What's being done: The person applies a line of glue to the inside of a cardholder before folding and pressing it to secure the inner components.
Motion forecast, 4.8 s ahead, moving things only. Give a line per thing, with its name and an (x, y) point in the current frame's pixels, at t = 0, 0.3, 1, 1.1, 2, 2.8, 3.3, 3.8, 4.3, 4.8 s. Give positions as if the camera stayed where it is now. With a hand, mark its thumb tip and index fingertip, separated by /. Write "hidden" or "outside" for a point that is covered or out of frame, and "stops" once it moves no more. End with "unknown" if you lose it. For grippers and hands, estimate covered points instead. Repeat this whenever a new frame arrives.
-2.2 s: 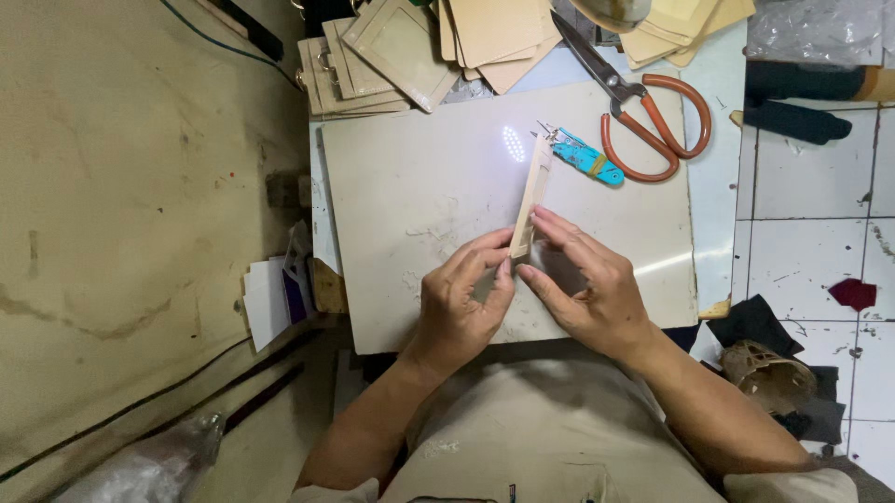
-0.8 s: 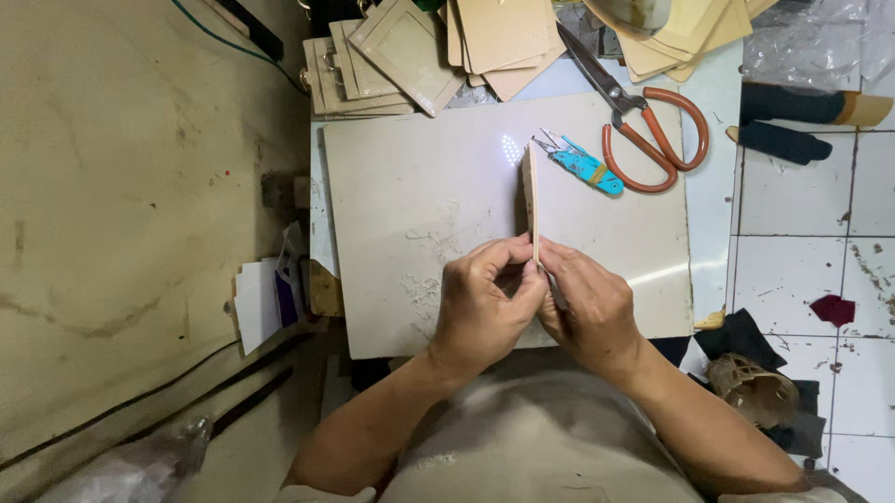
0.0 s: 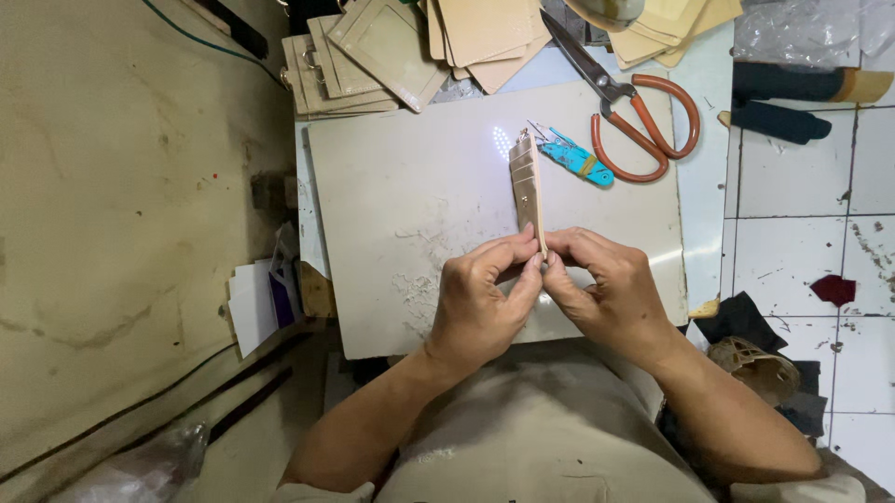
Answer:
beige leather cardholder: (530, 193) (528, 194) (520, 197) (522, 199) (511, 196) (513, 197) (519, 197) (506, 192) (525, 188) (527, 202)
left hand: (540, 259)/(542, 248) (539, 259)/(539, 245) (525, 259)/(530, 247) (526, 262)/(531, 249) (514, 262)/(521, 250) (517, 265)/(517, 267) (523, 264)/(527, 261) (532, 246)/(518, 251) (506, 206)/(501, 208) (517, 149)/(505, 152)
right hand: (547, 252)/(531, 243) (547, 255)/(527, 248) (532, 260)/(522, 243) (535, 262)/(523, 247) (533, 259)/(524, 236) (514, 267)/(519, 242) (532, 265)/(529, 237) (538, 259)/(526, 240) (562, 242)/(558, 212) (562, 249)/(557, 218)

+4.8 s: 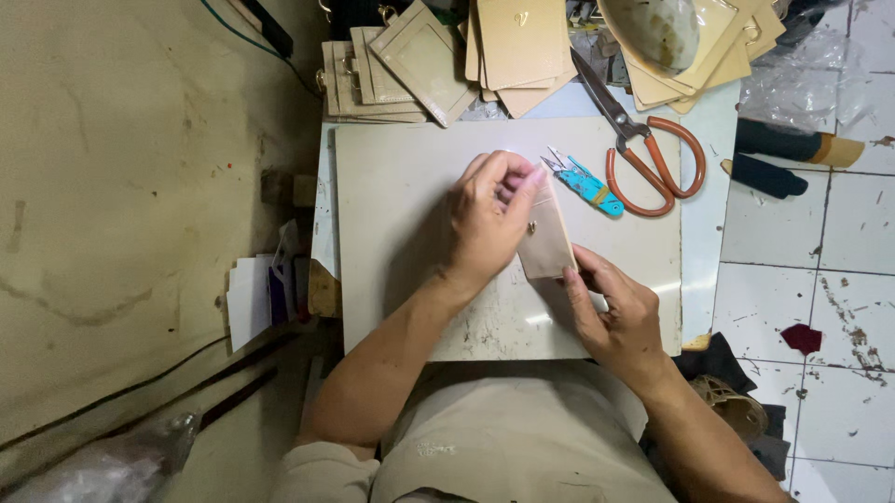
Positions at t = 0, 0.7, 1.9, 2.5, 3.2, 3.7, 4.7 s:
beige leather cardholder: (544, 224) (528, 226) (514, 243) stops
turquoise thread snips: (586, 186) (586, 186) (596, 316) (585, 305) (604, 301) (602, 288) (594, 285)
left hand: (540, 172)/(528, 174) (531, 232)/(496, 165) (566, 293)/(530, 196) (568, 284)/(531, 226) (575, 279)/(521, 236) (573, 276)/(515, 240) (528, 247)/(513, 265)
right hand: (572, 271)/(570, 242) (560, 276)/(558, 248) (585, 324)/(591, 285) (593, 317)/(579, 285) (607, 306)/(571, 276) (630, 290)/(585, 269) (592, 296)/(567, 277)

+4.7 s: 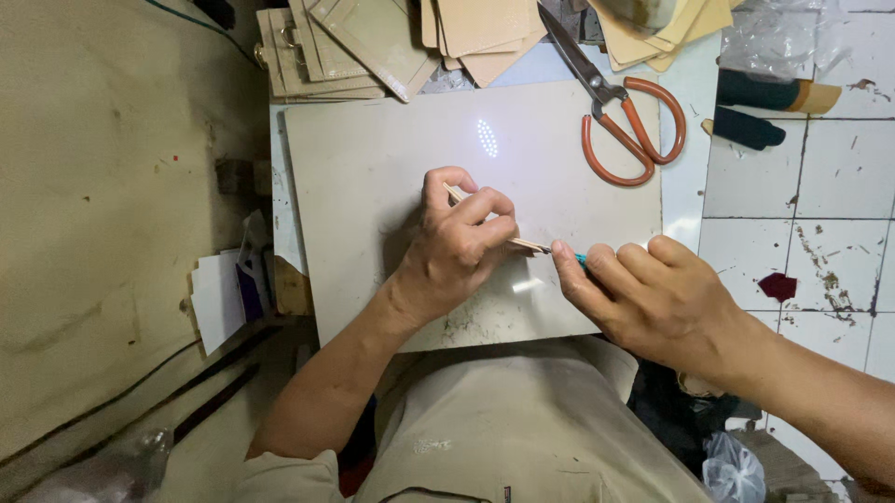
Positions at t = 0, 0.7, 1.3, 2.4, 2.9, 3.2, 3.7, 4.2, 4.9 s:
beige leather cardholder: (498, 224) (495, 230) (495, 230) (497, 209) (492, 210) (495, 206) (504, 198) (503, 200) (495, 198)
turquoise thread snips: (585, 260) (590, 273) (586, 278) (606, 267) (587, 195) (577, 187) (585, 189) stops
left hand: (512, 223)/(498, 244) (516, 232)/(503, 246) (507, 227)/(500, 249) (537, 266)/(510, 287) (521, 269)/(507, 286) (523, 267)/(512, 280) (527, 263)/(514, 277) stops
right hand: (583, 271)/(556, 253) (608, 278)/(565, 259) (595, 290)/(557, 262) (596, 270)/(580, 243) (573, 212)/(565, 181) (574, 195)/(575, 168) (518, 273)/(523, 236) (526, 262)/(517, 245) (521, 258)/(517, 245)

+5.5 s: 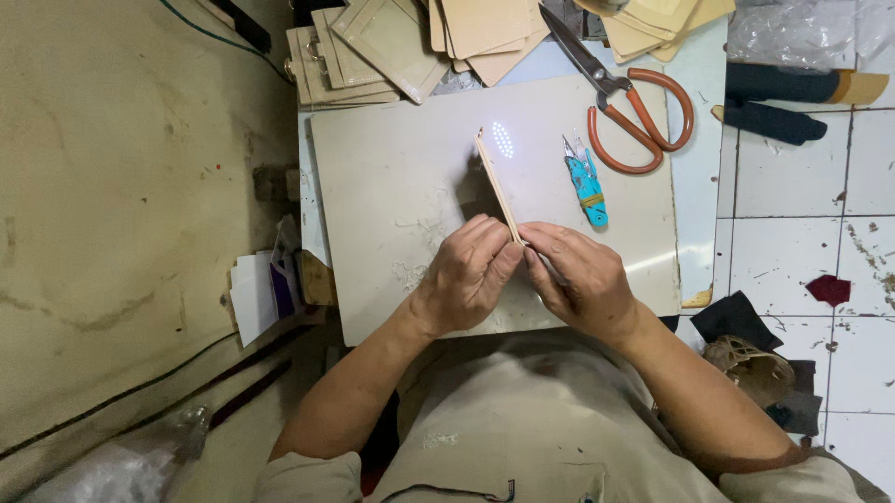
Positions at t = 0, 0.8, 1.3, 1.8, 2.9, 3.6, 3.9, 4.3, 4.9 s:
beige leather cardholder: (499, 190) (503, 189) (506, 196) (500, 201) (495, 170) (519, 198) (515, 210) (503, 208) (484, 217)
left hand: (520, 247)/(506, 265) (526, 241)/(519, 261) (487, 219)/(506, 254) (449, 198)/(477, 228) (498, 224)/(500, 210) (518, 261)/(521, 249) (526, 234)/(516, 266) (530, 257)/(526, 283) (529, 254)/(529, 270)
right hand: (525, 249)/(514, 235) (525, 245)/(519, 240) (536, 242)/(569, 189) (545, 228)/(532, 219) (512, 212)/(500, 200) (532, 203)/(542, 168) (524, 268)/(528, 236) (536, 264)/(524, 242) (543, 235)/(529, 237)

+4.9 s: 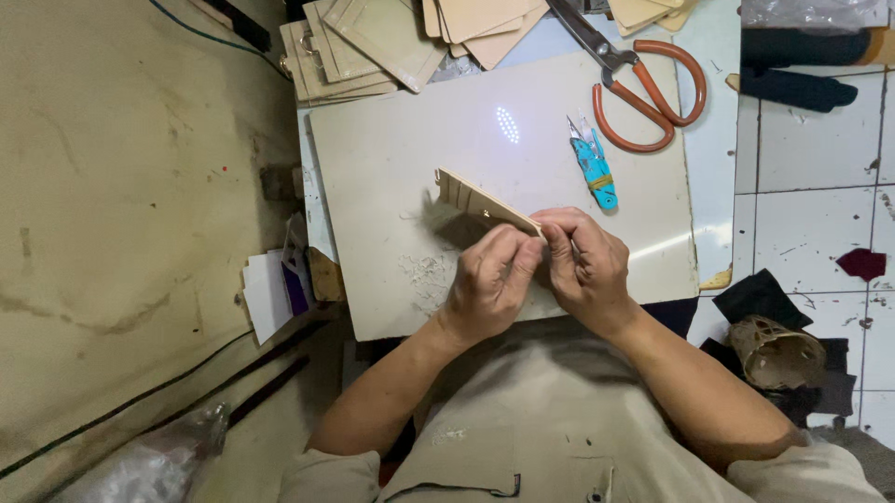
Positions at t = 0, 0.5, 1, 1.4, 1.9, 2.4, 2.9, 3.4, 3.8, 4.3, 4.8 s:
beige leather cardholder: (487, 207) (488, 197) (491, 193) (494, 191) (491, 194) (492, 193) (492, 195) (490, 198) (513, 198) (519, 207) (522, 202)
left hand: (534, 243)/(536, 258) (522, 255)/(518, 252) (525, 251)/(519, 261) (536, 239)/(529, 254) (532, 235)/(527, 251) (531, 242)/(534, 254) (532, 243)/(527, 258) (528, 245)/(520, 269) (497, 229)/(521, 261) (492, 233)/(497, 237) (502, 257)/(514, 240)
right hand: (548, 222)/(535, 225) (531, 248)/(518, 228) (532, 249)/(521, 226) (536, 234)/(522, 216) (546, 240)/(523, 228) (535, 241)/(523, 232) (534, 237)/(520, 236) (538, 249)/(525, 237) (541, 247)/(544, 207) (555, 231)/(542, 218) (551, 239)/(542, 217)

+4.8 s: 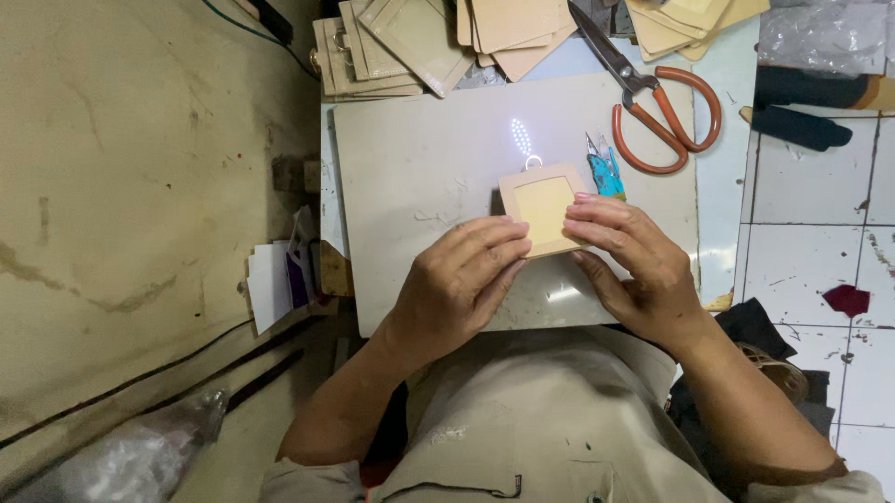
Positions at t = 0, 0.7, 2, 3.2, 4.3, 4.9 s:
beige leather cardholder: (544, 210) (548, 200) (511, 231) (524, 233) (535, 215) (533, 211)
left hand: (521, 262)/(534, 246) (525, 254)/(523, 224) (472, 256)/(469, 235) (492, 263)/(489, 242) (519, 271)/(494, 289) (535, 272)/(522, 279)
right hand: (569, 248)/(563, 226) (549, 279)/(566, 233) (543, 228)/(561, 167) (546, 225)/(567, 167) (550, 205)/(550, 165) (533, 274)/(536, 241)

